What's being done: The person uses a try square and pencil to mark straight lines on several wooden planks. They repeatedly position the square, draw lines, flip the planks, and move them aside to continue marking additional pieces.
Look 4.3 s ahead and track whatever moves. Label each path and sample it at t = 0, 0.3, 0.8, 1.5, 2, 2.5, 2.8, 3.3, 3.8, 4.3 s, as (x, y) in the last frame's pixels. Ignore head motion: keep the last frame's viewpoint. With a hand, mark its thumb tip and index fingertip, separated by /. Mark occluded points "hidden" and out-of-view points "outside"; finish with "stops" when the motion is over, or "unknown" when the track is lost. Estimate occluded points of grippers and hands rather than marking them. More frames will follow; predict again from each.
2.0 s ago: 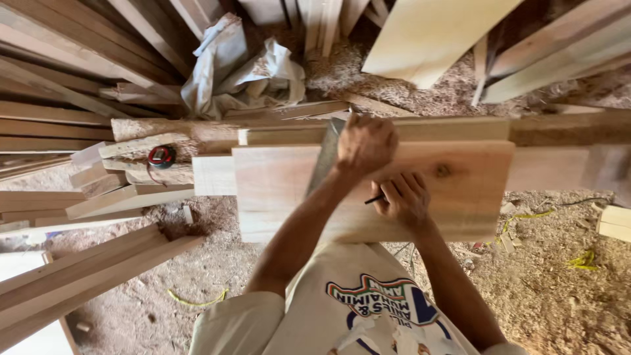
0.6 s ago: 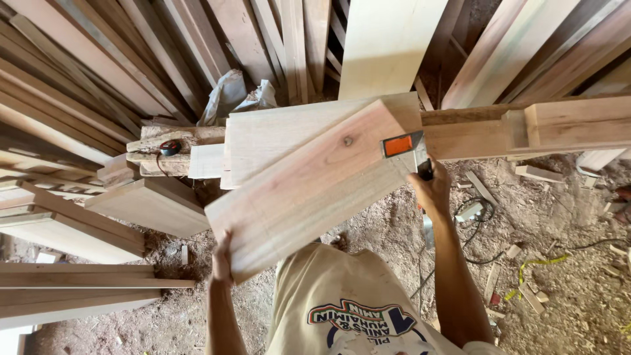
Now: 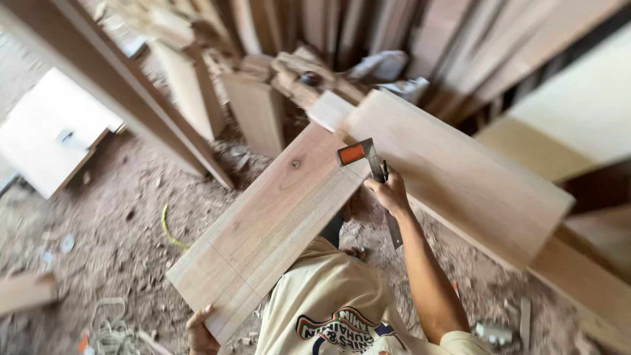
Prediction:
pinkish wooden plank with knot: (268, 232) (214, 260) (172, 270) (152, 181) (161, 122) (179, 124) stops
try square with orange handle: (379, 173) (335, 212) (330, 273) (307, 261) (310, 268) (297, 245) (311, 244) (326, 170) (329, 153) (321, 145)
black pencil: (385, 171) hidden hidden hidden hidden (303, 257) (316, 254) (375, 246) (344, 245) (347, 245)
left hand: (207, 305)/(215, 296) (206, 327)/(211, 318) (192, 279)/(196, 284) (189, 187)/(189, 195) (208, 142)/(219, 148) (275, 214)/(286, 224) (295, 240)/(299, 237) (306, 204)/(307, 204) (314, 186)/(316, 187) (304, 180)/(310, 180)
right hand: (368, 180)/(376, 180) (337, 226)/(342, 212) (312, 272)/(326, 269) (298, 276)/(317, 273) (298, 286)/(315, 283) (297, 264)/(307, 256) (311, 260)/(323, 250) (363, 239)/(364, 236) (339, 238)/(337, 243) (340, 242)/(340, 245)

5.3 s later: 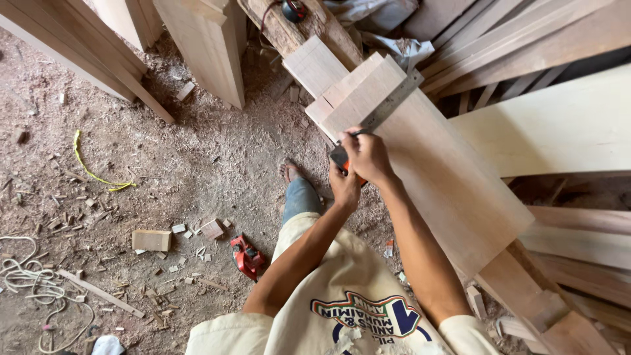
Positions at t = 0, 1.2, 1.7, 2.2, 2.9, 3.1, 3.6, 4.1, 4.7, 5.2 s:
try square with orange handle: (377, 116) (372, 138) (385, 139) (381, 141) (384, 150) (385, 150) (381, 146) (369, 147) (349, 156) (361, 143)
black pencil: (355, 134) (365, 155) (479, 249) (458, 236) (443, 243) (440, 235) (429, 232) (347, 161) (371, 119) (393, 152)
left hand: (357, 158)/(350, 151) (351, 176)/(349, 173) (365, 177)/(363, 174) (364, 180)/(362, 179) (361, 181)/(361, 183) (362, 181)/(362, 181) (356, 180)/(357, 177) (347, 184)/(343, 182) (336, 185)/(330, 187) (338, 174)/(334, 172)
right hand: (346, 136)/(346, 142) (349, 156)/(344, 161) (467, 234)/(467, 231) (447, 223)/(447, 221) (427, 228)/(427, 223) (424, 219)/(425, 216) (412, 219)/(413, 213) (338, 164)/(340, 168) (372, 111)/(374, 119) (381, 152)/(373, 159)

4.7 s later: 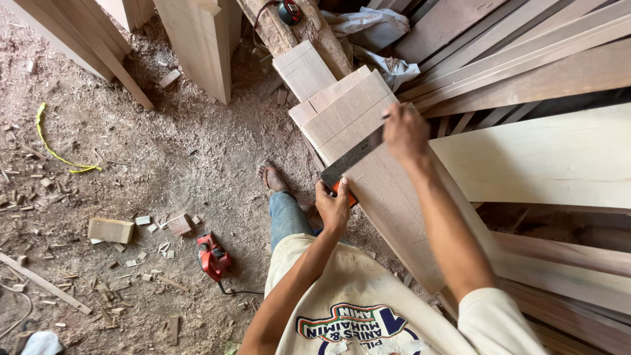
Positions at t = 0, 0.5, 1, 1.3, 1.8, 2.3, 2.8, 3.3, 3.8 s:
try square with orange handle: (360, 151) (373, 139) (422, 185) (433, 218) (458, 247) (460, 247) stops
black pencil: (387, 115) (407, 151) (422, 234) (414, 260) (424, 273) stops
left hand: (344, 179)/(337, 181) (347, 168)/(342, 166) (396, 226)/(398, 221) (403, 260)/(415, 255) (410, 262)/(440, 261) (415, 271)/(441, 263) (413, 269)/(439, 261) (414, 270)/(440, 259) (407, 263)/(452, 251)
right hand: (390, 107)/(390, 116) (396, 149)/(386, 156) (418, 233)/(405, 235) (412, 252)/(403, 250) (426, 267)/(414, 262) (428, 264)/(418, 261) (429, 264)/(420, 260) (433, 266)/(423, 260) (429, 266)/(419, 265)

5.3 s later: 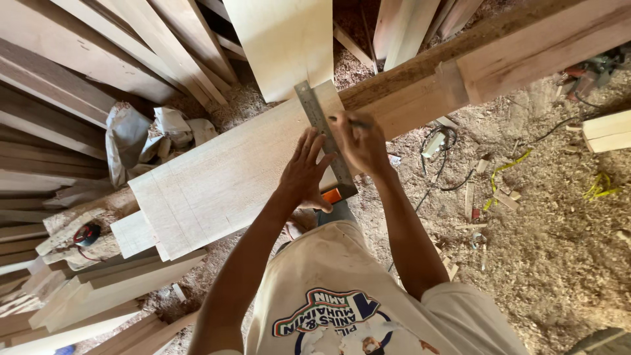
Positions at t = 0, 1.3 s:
pale wide wooden plank: (246, 173) (265, 149)
try square with orange handle: (327, 143) (376, 118)
black pencil: (353, 122) (378, 134)
left hand: (332, 213)/(333, 155) (196, 246)/(199, 246)
right hand: (345, 117)/(341, 120) (359, 126)/(370, 127)

